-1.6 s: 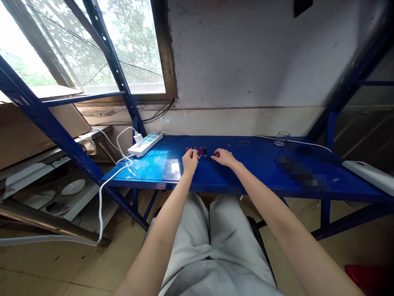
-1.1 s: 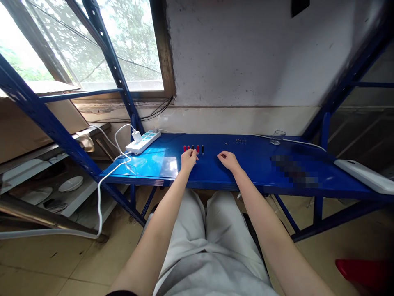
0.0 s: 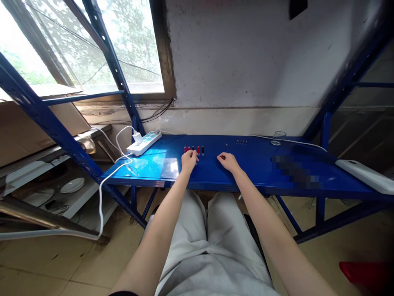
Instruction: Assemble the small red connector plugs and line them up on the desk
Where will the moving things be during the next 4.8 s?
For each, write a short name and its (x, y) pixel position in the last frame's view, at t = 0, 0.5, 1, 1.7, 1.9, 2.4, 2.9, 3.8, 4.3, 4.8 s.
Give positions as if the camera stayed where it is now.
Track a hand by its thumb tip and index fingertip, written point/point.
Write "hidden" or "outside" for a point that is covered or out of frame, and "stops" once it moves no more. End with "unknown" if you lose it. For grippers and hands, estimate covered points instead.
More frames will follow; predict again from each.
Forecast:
black connector plug: (203, 150) (203, 150) (202, 150) (212, 151) (212, 151) (213, 151) (214, 151) (213, 152) stops
left hand: (196, 151)/(198, 156) (196, 151)/(198, 156) (196, 151)/(198, 157) (210, 148)/(212, 147) (208, 148)/(210, 148) (209, 150)/(211, 149) (212, 152)/(212, 151) (210, 150)/(211, 154) (208, 148)/(210, 157) (207, 149)/(209, 154)
right hand: (218, 157)/(217, 160) (204, 156)/(206, 155) (202, 154)/(204, 154) (216, 151)/(214, 151) (217, 151)/(215, 152) (219, 148)/(220, 158) (220, 148)/(220, 158) (219, 149)/(219, 158) stops

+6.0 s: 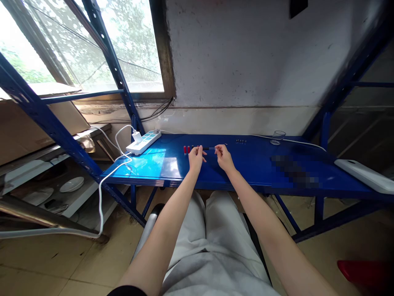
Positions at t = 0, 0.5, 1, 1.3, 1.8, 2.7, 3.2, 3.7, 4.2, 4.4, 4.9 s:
black connector plug: (206, 148) (202, 147) (209, 149) (209, 151) (212, 154) (213, 153) (214, 154) (226, 144) stops
left hand: (202, 146)/(204, 150) (197, 145)/(200, 149) (207, 148)/(208, 151) (206, 147)/(207, 150) (208, 149)/(210, 151) (209, 151)/(212, 150) (208, 151)/(211, 149) (207, 153)/(211, 153) (207, 153)/(211, 154) (206, 153)/(209, 153) (197, 152)/(198, 149)
right hand: (217, 150)/(215, 149) (218, 149)/(216, 148) (215, 150)/(213, 150) (211, 153)/(210, 154) (210, 154)/(209, 158) (209, 155)/(209, 156) (210, 155)/(213, 157) (223, 146)/(225, 148) (224, 148)/(225, 148) (225, 150)/(225, 149) (232, 145)/(233, 141)

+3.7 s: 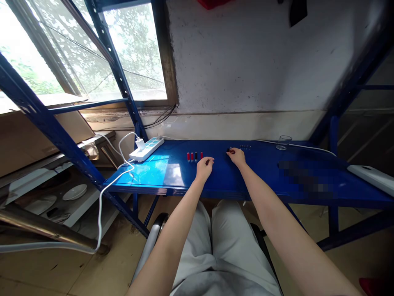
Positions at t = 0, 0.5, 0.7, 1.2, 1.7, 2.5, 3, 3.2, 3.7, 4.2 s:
red connector plug: (201, 155) (201, 155) (201, 155) (201, 155) (201, 155) (210, 158) (216, 159) (219, 158) (218, 157) (215, 156)
left hand: (212, 160)/(215, 160) (211, 160)/(215, 160) (210, 160)/(214, 159) (201, 159)/(202, 156) (203, 161)/(198, 151) (204, 155)/(203, 154) (215, 155)/(215, 159) (217, 155)/(219, 157) (215, 155)/(218, 156) (213, 154)/(214, 155)
right hand: (227, 152)/(229, 154) (229, 154)/(229, 154) (229, 156)/(229, 154) (237, 151)/(238, 147) (230, 155)/(228, 153) (228, 156)/(227, 154) (227, 155)/(226, 155) (224, 155)/(224, 161) (224, 155)/(224, 163) (230, 152)/(229, 162)

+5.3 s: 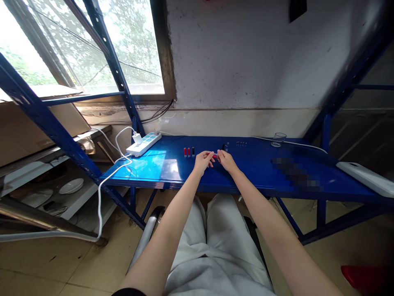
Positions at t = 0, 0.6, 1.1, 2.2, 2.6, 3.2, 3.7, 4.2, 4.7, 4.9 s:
red connector plug: (215, 156) (214, 156) (215, 158) (215, 156) (226, 150) stops
right hand: (219, 150)/(219, 159) (212, 156)/(212, 159) (211, 158)/(210, 159) (212, 158)/(213, 159) (224, 153)/(227, 154) (223, 152)/(225, 152) (228, 153)/(228, 154) stops

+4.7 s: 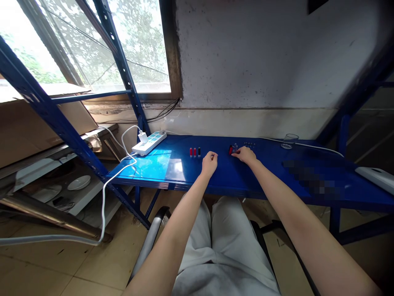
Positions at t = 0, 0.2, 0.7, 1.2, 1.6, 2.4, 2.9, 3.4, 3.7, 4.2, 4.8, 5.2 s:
black connector plug: (199, 151) (199, 151) (199, 151) hidden hidden (223, 157) stops
left hand: (216, 155)/(218, 156) (217, 155)/(218, 157) (209, 158)/(208, 151) (205, 152)/(198, 143) (205, 154)/(204, 151) (221, 156)/(222, 156) (219, 154)/(220, 157) (217, 152)/(218, 157) stops
right hand: (232, 154)/(236, 155) (234, 155)/(238, 157) (235, 150)/(232, 152) (233, 155)/(231, 158) (232, 155)/(230, 160) (228, 157)/(228, 162) (226, 157)/(226, 163) (225, 157)/(225, 162) stops

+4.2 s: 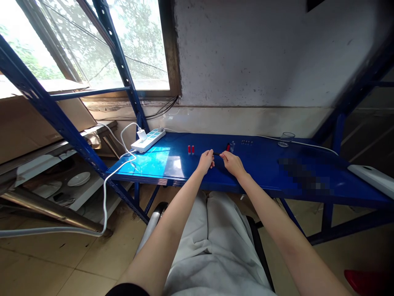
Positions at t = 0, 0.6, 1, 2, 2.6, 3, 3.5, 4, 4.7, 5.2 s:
black connector plug: (217, 155) (217, 155) (218, 154) (216, 154) (216, 154) (211, 152) (221, 157) (222, 160) (235, 156) (234, 152)
left hand: (214, 149)/(214, 156) (214, 149)/(214, 157) (213, 151)/(215, 154) (211, 149)/(211, 156) (212, 149)/(212, 156) (208, 149)/(210, 151) (219, 155)/(218, 156) stops
right hand: (222, 155)/(222, 160) (222, 155)/(221, 158) (222, 155)/(221, 158) (221, 156)/(219, 156) (222, 157)/(220, 155) (225, 154)/(223, 153) (220, 159)/(218, 158) (220, 160)/(219, 162) (231, 156)/(232, 157) (231, 155)/(233, 157)

